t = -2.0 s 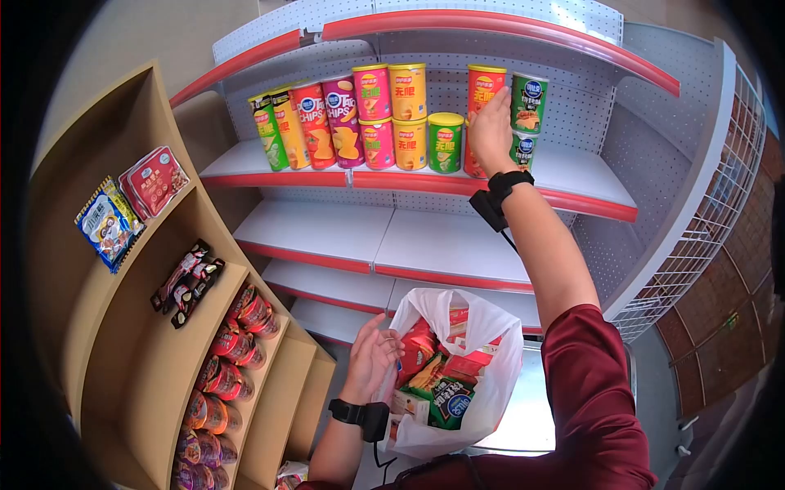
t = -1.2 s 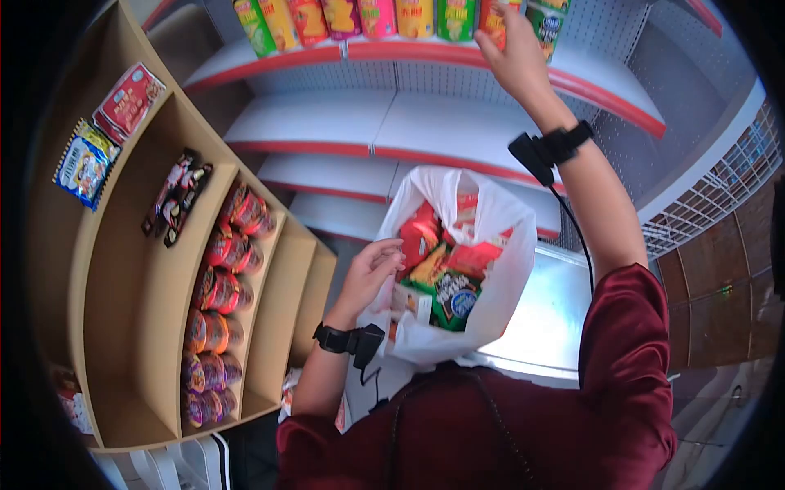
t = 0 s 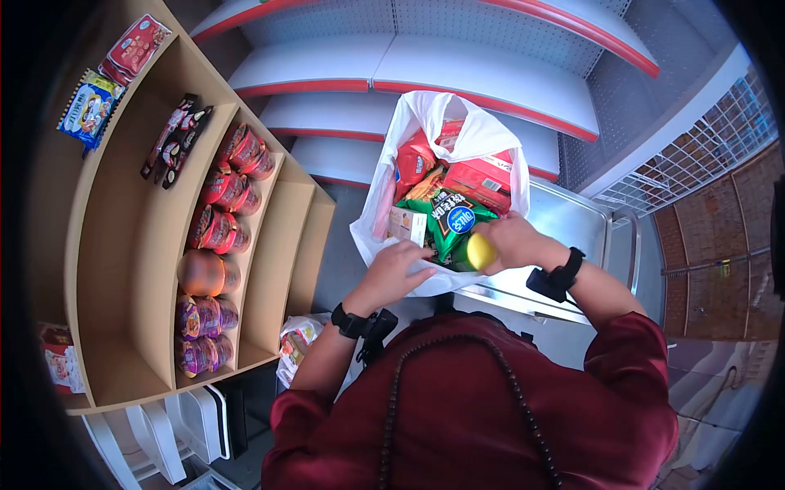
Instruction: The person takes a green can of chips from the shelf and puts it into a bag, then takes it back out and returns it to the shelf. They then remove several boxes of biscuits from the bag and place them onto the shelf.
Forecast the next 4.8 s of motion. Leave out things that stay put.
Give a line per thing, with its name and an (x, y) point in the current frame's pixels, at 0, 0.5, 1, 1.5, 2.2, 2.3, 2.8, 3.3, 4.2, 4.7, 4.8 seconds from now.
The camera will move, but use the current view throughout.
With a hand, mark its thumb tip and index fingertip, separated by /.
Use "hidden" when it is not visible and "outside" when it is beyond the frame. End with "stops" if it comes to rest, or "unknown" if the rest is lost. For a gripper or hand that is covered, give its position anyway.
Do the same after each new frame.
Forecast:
green chips can with yellow lid: (473, 254) (425, 124) (422, 84) outside outside stops
left hand: (434, 273)/(431, 257) (404, 143)/(422, 123) (380, 105)/(411, 102) (353, 147)/(357, 134) unknown
right hand: (488, 267)/(480, 234) (456, 146)/(444, 94) (423, 98)/(430, 62) outside outside outside outside outside outside stops

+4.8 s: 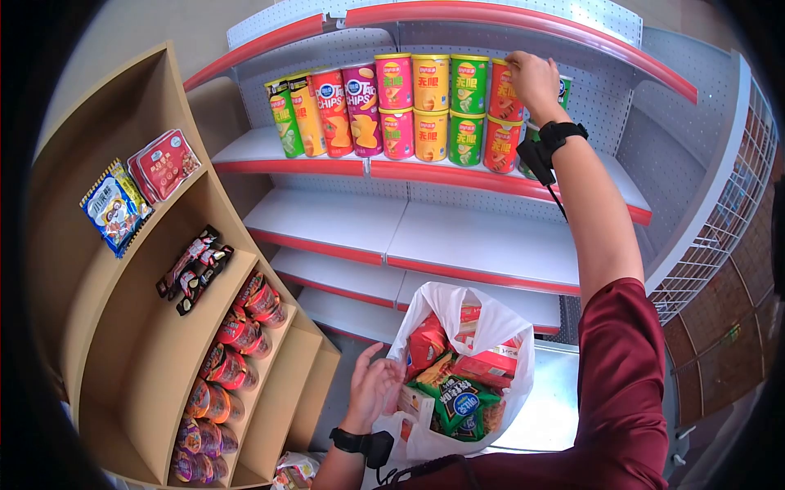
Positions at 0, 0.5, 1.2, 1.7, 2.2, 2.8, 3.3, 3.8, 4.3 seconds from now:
red biscuit box: hidden hidden (433, 444) (433, 444) (433, 444) (439, 446) (418, 441) (407, 419) (424, 414)
red biscuit box: (485, 366) (485, 366) (485, 366) (485, 366) (485, 366) (485, 373) (491, 374) (489, 375) (480, 388)
white plastic bag: (459, 370) (459, 370) (453, 374) (455, 389) (459, 402) (466, 417) stops
left hand: (380, 363)/(380, 345) (383, 364)/(383, 346) (429, 449)/(428, 442) (430, 464)/(420, 465) (428, 471)/(437, 452) (432, 451)/(433, 439) (405, 452)/(405, 434) (395, 411)/(390, 400) (428, 433)/(416, 414)
right hand: (513, 62)/(510, 60) (514, 64)/(512, 54) (471, 390)/(466, 386) (507, 425)/(508, 422) (508, 422)/(502, 415) (512, 391)/(512, 363) (509, 398)/(512, 378) (511, 389)/(514, 371) (498, 412)/(499, 398)

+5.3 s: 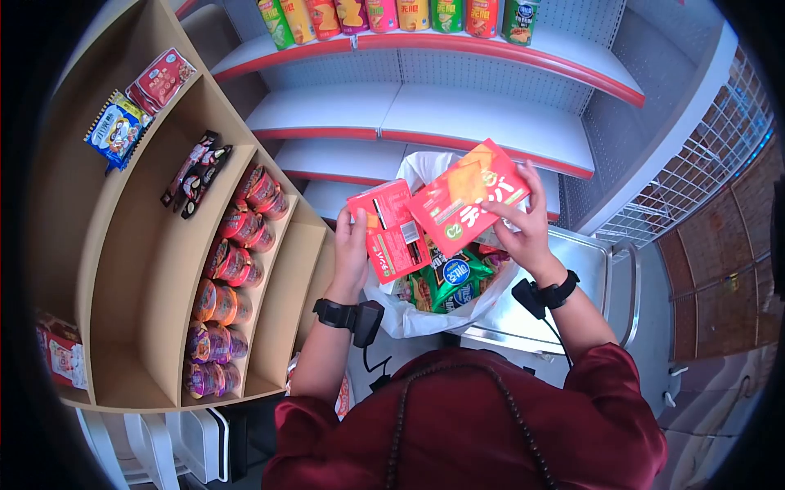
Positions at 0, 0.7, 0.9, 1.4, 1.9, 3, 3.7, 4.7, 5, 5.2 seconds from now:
red biscuit box: (390, 232) (393, 213) (392, 202) (418, 219) (384, 208) (400, 275) (422, 219) (540, 111) (621, 45) (609, 30)
red biscuit box: (470, 197) (436, 215) (438, 206) (448, 193) (461, 196) (428, 257) (517, 184) (527, 128) (604, 44) (592, 27)
left hand: (358, 208)/(363, 202) (419, 219)/(396, 191) (413, 208)/(393, 182) (404, 206)/(431, 204) (369, 206)/(376, 196) (378, 266)/(399, 256) (403, 217)/(431, 210) (519, 141)/(489, 107) (491, 157)/(465, 125) (473, 165)/(448, 137)
right hand: (500, 219)/(487, 203) (473, 211)/(470, 173) (447, 220)/(443, 195) (459, 211)/(440, 211) (478, 211)/(469, 201) (439, 299)/(436, 247) (541, 206)/(553, 188) (541, 161)/(553, 128) (597, 64)/(619, 63) (587, 41)/(613, 43)

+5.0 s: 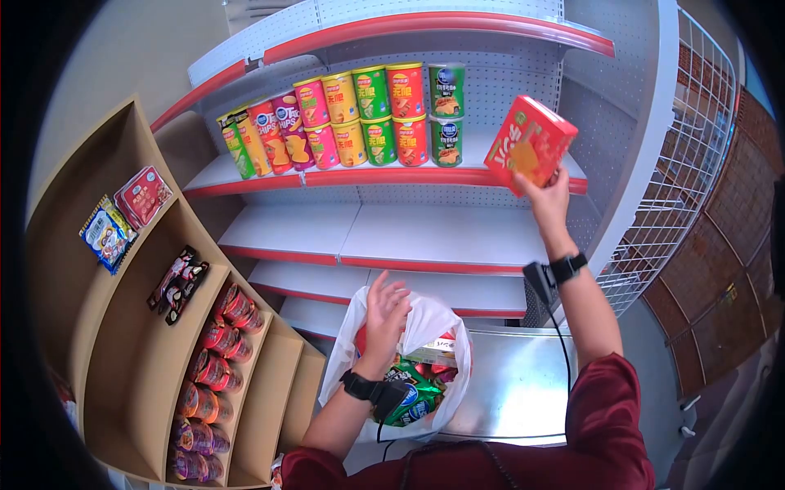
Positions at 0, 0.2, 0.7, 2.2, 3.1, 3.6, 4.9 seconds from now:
red biscuit box: (543, 142) (534, 125) (509, 124) (502, 134) stops
red biscuit box: (526, 147) (518, 125) (492, 125) (479, 137) stops
left hand: (408, 303)/(387, 272) (394, 311)/(373, 284) (391, 311)/(370, 284) (377, 323)/(357, 299) (206, 419)/(210, 415) (199, 428)/(208, 430) (268, 411)/(270, 406)
right hand: (518, 174)/(545, 161) (512, 146)/(542, 137) (488, 149)/(516, 139) (488, 150)/(521, 134) (486, 331)/(485, 328) (501, 381)/(500, 378) (432, 398)/(429, 386)

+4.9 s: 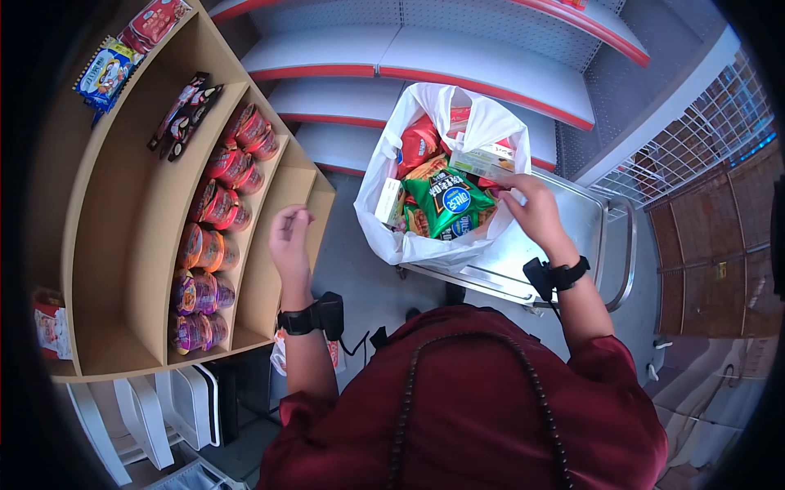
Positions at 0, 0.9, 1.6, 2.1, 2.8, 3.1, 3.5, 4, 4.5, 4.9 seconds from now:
white biscuit box: (390, 201) (383, 182) (364, 162) (408, 124) (429, 140) (460, 162) (441, 171) (452, 168) (437, 124) (446, 118)
white biscuit box: (483, 163) (488, 164) (484, 142) (473, 135) (495, 149) (479, 125) (456, 143) (459, 142) (456, 119) (495, 127)
left hand: (301, 211)/(303, 206) (369, 187)/(349, 162) (313, 164)/(303, 157) (374, 132)/(380, 124) (390, 136)/(397, 129) (406, 135)/(417, 130) (396, 143)/(407, 134) (398, 123)/(411, 118) (457, 122)/(443, 105) (442, 115)/(439, 106)
right hand: (504, 196)/(503, 182) (514, 181)/(519, 155) (521, 155)/(528, 137) (535, 137)/(523, 130) (541, 136)/(542, 132) (522, 161)/(545, 144) (512, 198)/(508, 179) (512, 147)/(499, 136) (499, 141)/(495, 133) (517, 131)/(511, 121)

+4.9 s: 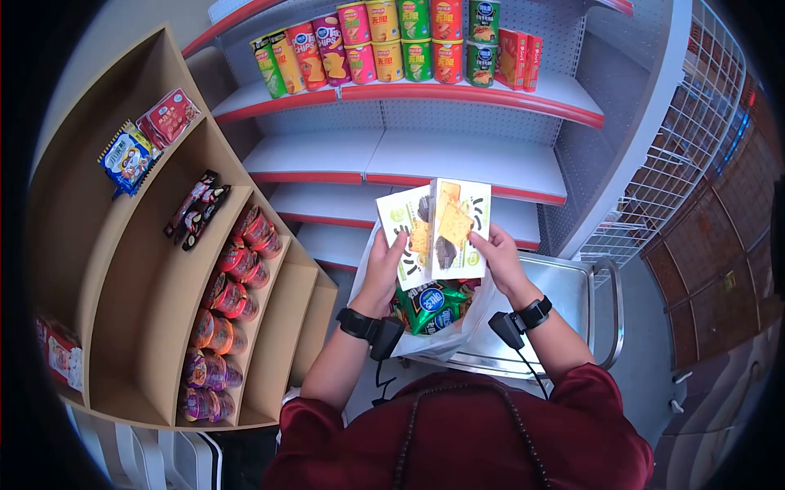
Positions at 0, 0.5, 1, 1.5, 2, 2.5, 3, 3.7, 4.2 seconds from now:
white biscuit box: (408, 234) (409, 242) (410, 237) (386, 228) (373, 223) (400, 235) (430, 206) (579, 123) (589, 67)
white biscuit box: (460, 229) (457, 239) (474, 228) (444, 221) (424, 225) (406, 230) (411, 228) (563, 131) (572, 67)
left hand: (403, 233)/(404, 223) (409, 238)/(408, 226) (386, 234)/(397, 223) (394, 243)/(382, 228) (379, 241)/(380, 228) (371, 231)/(391, 219) (380, 209)/(385, 201) (453, 184)/(440, 165) (420, 193)/(408, 180)
right hand: (469, 236)/(466, 226) (468, 244)/(465, 233) (492, 230)/(486, 223) (470, 225)/(458, 219) (448, 242)/(446, 239) (429, 248)/(440, 225) (449, 249)/(465, 212) (563, 149)/(573, 134) (567, 76)/(592, 79)

